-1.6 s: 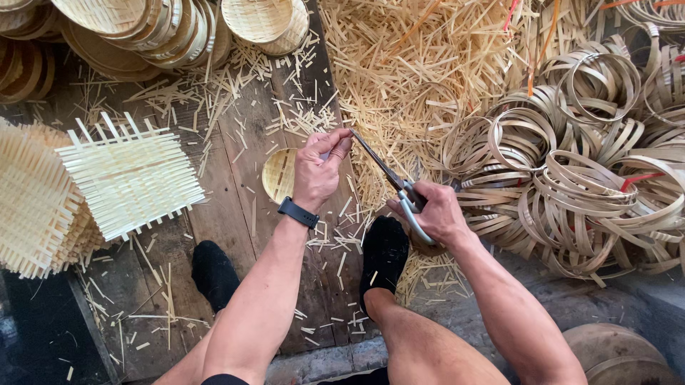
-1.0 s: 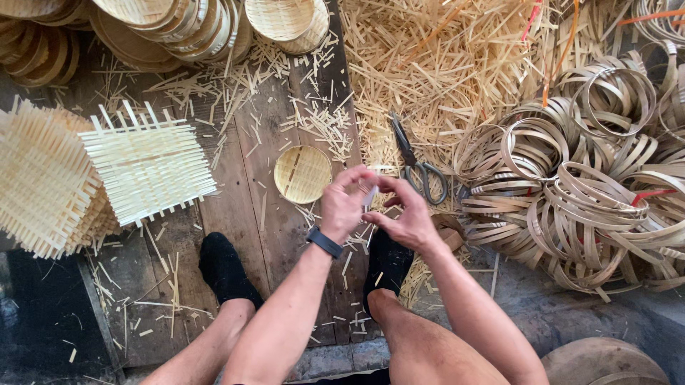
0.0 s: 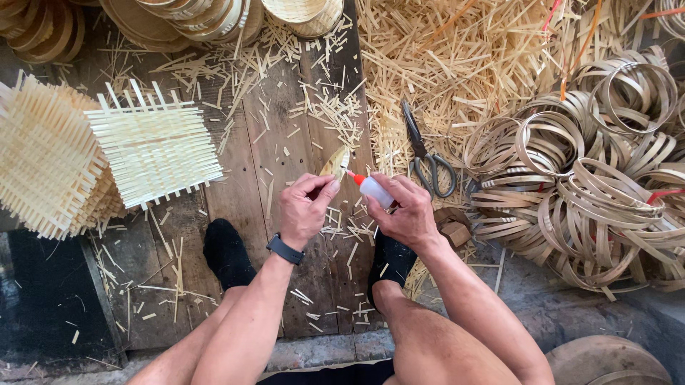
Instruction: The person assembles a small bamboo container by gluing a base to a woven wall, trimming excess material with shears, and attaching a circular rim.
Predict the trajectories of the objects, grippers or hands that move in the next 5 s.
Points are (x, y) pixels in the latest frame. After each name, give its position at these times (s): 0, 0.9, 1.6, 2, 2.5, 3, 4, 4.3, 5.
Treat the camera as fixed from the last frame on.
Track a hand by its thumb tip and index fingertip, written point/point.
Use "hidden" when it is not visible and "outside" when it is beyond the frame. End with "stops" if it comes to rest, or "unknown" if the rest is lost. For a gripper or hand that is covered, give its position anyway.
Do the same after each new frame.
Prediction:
white glue bottle with red tip: (372, 189) (450, 228) (482, 288) (499, 280) (506, 287) stops
small round woven bamboo tray: (334, 168) (311, 154) outside hidden hidden hidden hidden hidden hidden
round wooden mold with block handle: (453, 229) (453, 229) (453, 229) (453, 229) (453, 229) (463, 230) (317, 165) (317, 165) hidden
square woven bamboo mat: (154, 150) (154, 150) (154, 150) (154, 150) (154, 150) (154, 150) (152, 146) (174, 128) (326, 163)
left hand: (336, 184)/(334, 177) (308, 156)/(308, 148) outside (111, 126)/(52, 102) (126, 155)/(57, 141) (291, 175)/(277, 152) (132, 161)/(67, 159) (170, 161)/(165, 165) (301, 178)/(296, 172)
right hand: (369, 198)/(373, 175) (443, 232)/(458, 221) (471, 270)/(495, 269) (483, 270)/(509, 272) (465, 276)/(500, 270) (462, 241)/(468, 216) (357, 171)/(356, 168) (362, 161)/(361, 158) (350, 160)/(365, 138)

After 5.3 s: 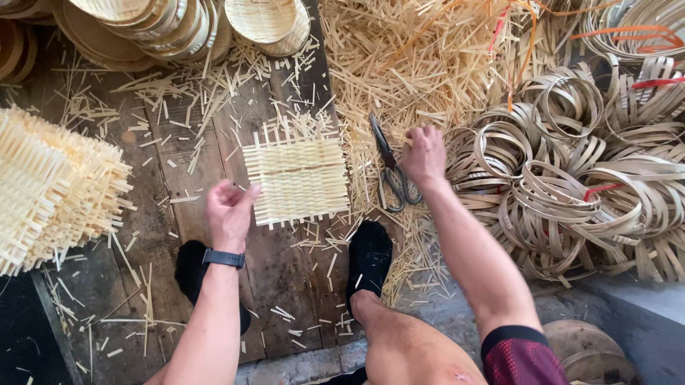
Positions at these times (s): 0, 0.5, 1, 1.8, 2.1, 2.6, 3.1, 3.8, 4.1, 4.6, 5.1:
thin bamboo rim ring: hidden (376, 135) (330, 233) (320, 221) (314, 236) hidden hidden hidden hidden hidden hidden
thin bamboo rim ring: hidden hidden hidden hidden hidden hidden hidden (378, 195) (356, 235) (328, 229) (306, 215)
left hand: (257, 188)/(230, 181) (334, 171)/(332, 155) (291, 140)/(311, 195) (290, 181)/(302, 174) (278, 163)/(293, 180) (272, 155)/(257, 139) (269, 178)/(268, 169) (360, 175)/(368, 168) (313, 165)/(338, 184) (282, 153)/(297, 197) (271, 170)/(277, 185)
right hand: (406, 144)/(408, 136) (392, 147)/(392, 142) (324, 196)/(310, 182) (333, 184)/(333, 182) (320, 204)/(322, 206) (424, 97)/(425, 88) (507, 177)/(509, 176) (386, 173)/(414, 173) (347, 204)/(342, 188) (321, 199)/(303, 186) (324, 177)/(319, 190)

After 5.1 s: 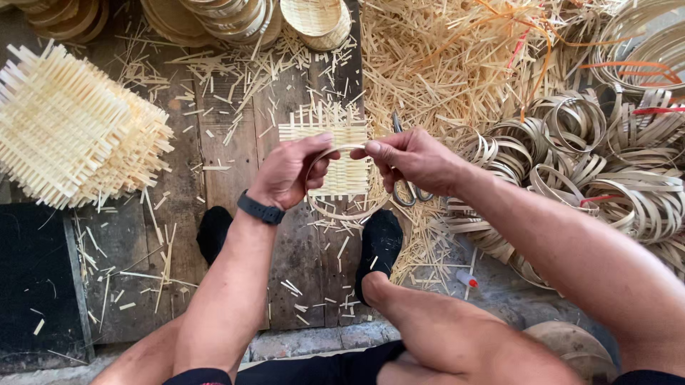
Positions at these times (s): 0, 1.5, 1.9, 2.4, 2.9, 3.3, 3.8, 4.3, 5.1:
metal shears: (402, 166) (402, 166) (402, 166) (402, 166) (402, 166) (402, 166) (402, 166) (402, 166) (414, 176)
square woven bamboo mat: (326, 157) (326, 157) (326, 157) (320, 151) (329, 154) (329, 158) (325, 158) (325, 133) (338, 132)
thin bamboo rim ring: (347, 183) (323, 162) (322, 162) (322, 161) (325, 163) (324, 165) (325, 165) (322, 137) (336, 141)
left hand: (320, 137)/(323, 152) (294, 162)/(289, 159) (295, 160)/(289, 154) (297, 154)/(289, 155) (322, 135)/(325, 131) (324, 135)/(323, 136) (323, 131)/(319, 141) (325, 148)/(323, 131) (336, 171)/(337, 145)
right hand: (371, 146)/(359, 162) (351, 155)/(354, 151) (349, 154)/(351, 151) (346, 152)/(351, 149) (322, 185)/(321, 196) (326, 186)/(319, 192) (340, 141)/(347, 154) (458, 126)/(475, 130) (401, 199)/(408, 199)

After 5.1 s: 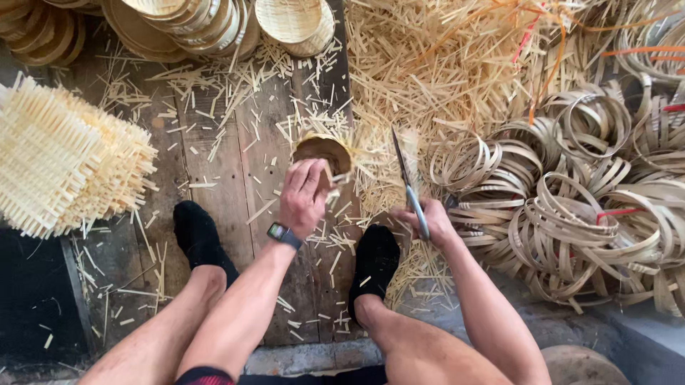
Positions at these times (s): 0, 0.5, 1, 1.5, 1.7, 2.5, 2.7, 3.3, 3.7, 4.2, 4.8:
metal shears: (410, 190) (369, 187) (381, 178) (373, 174) (379, 172) (375, 166) (382, 169) (372, 170) (375, 172) (363, 166) (383, 170)
round wooden mold with block handle: (324, 160) (320, 173) (319, 174) (323, 175) (321, 173) (323, 178) stops
square woven bamboo mat: (322, 151) (320, 161) (320, 164) (323, 168) (321, 168) (324, 171) (321, 175) (321, 176) stops
thin bamboo rim ring: (322, 158) (320, 171) (320, 173) (323, 175) (321, 174) (324, 178) (321, 180) stops
left hand: (325, 188)/(322, 164) (335, 192)/(319, 166) (334, 196)/(322, 168) (333, 187)/(313, 171) (325, 186)/(313, 166) (324, 196)/(327, 166) (329, 189)/(314, 168) (319, 194)/(331, 173) (326, 190)/(308, 169) (325, 192)/(322, 171) (317, 195)/(328, 178)
right hand: (396, 215)/(405, 213) (375, 210)/(400, 198) (400, 183)/(412, 182) (391, 187)/(406, 172) (395, 176)/(410, 174) (403, 173)/(407, 162) (391, 181)/(416, 168) (384, 182)/(404, 163) (387, 183)/(404, 164) (391, 179)/(395, 160) (403, 177)/(412, 171)

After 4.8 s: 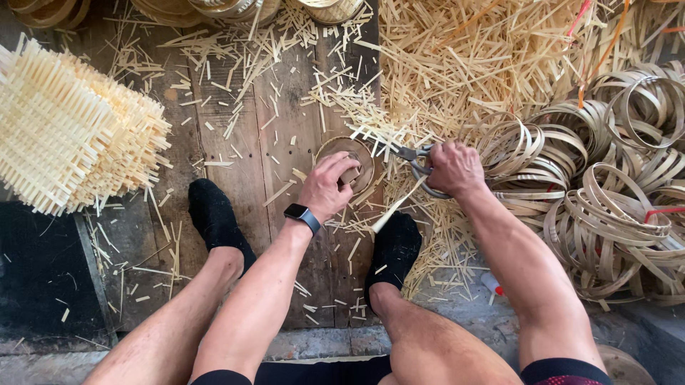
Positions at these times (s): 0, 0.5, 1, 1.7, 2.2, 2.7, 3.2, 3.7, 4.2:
metal shears: (411, 156) (427, 111) stops
round wooden mold with block handle: (347, 168) (349, 175) (364, 184) (356, 180) (345, 182) (380, 178) (339, 177) stops
square woven bamboo mat: (346, 167) (348, 172) (363, 183) (356, 180) (343, 169) hidden hidden hidden hidden
thin bamboo rim ring: (346, 168) (348, 173) (363, 183) (356, 180) (344, 172) hidden hidden hidden hidden
left hand: (342, 181)/(355, 164) (333, 165)/(324, 150) (347, 171)/(340, 166) (341, 190)/(344, 188) (330, 163)/(340, 166) (150, 33)/(194, 42) (300, 158)/(291, 149) (37, 169)/(28, 174) (13, 179)/(13, 185)
right hand: (433, 164)/(442, 158) (393, 163)/(398, 154) (381, 164)/(387, 165) (377, 185)/(381, 189) (359, 190)/(367, 185) (395, 176)/(385, 179) (358, 176)/(352, 181) stops

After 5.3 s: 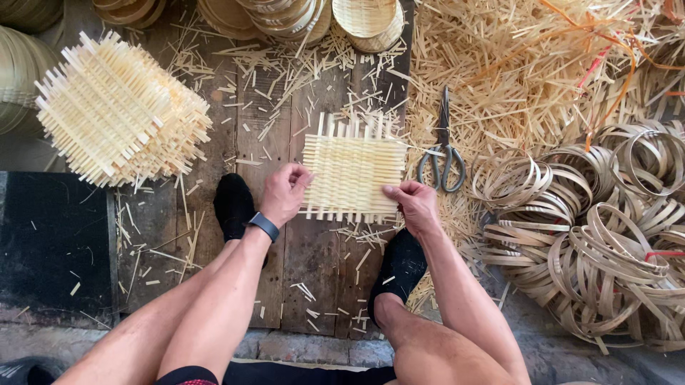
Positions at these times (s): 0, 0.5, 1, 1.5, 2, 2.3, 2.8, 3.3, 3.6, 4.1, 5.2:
square woven bamboo mat: (354, 171) (279, 130) (224, 122) stops
thin bamboo rim ring: hidden hidden hidden hidden (437, 218) (401, 209) (384, 246) (386, 219) (382, 212) (371, 197) (361, 181)
left hand: (311, 176)/(304, 176) (237, 145)/(232, 137) (331, 186)/(326, 176) (330, 187)/(323, 174) (374, 155)/(380, 149) (382, 171)/(388, 175) (366, 158)/(366, 200) (362, 153)/(361, 177) (362, 157)/(359, 179) (348, 148)/(338, 170) (335, 174)/(330, 168)
right hand: (387, 189)/(394, 192) (383, 190)/(392, 196) (383, 191)/(394, 199) (430, 185)/(447, 179) (428, 206)/(430, 205) (408, 183)/(421, 170) (386, 213)/(384, 202) (396, 183)/(397, 177) (420, 176)/(401, 188) (413, 162)/(395, 190) (389, 179)/(394, 173)

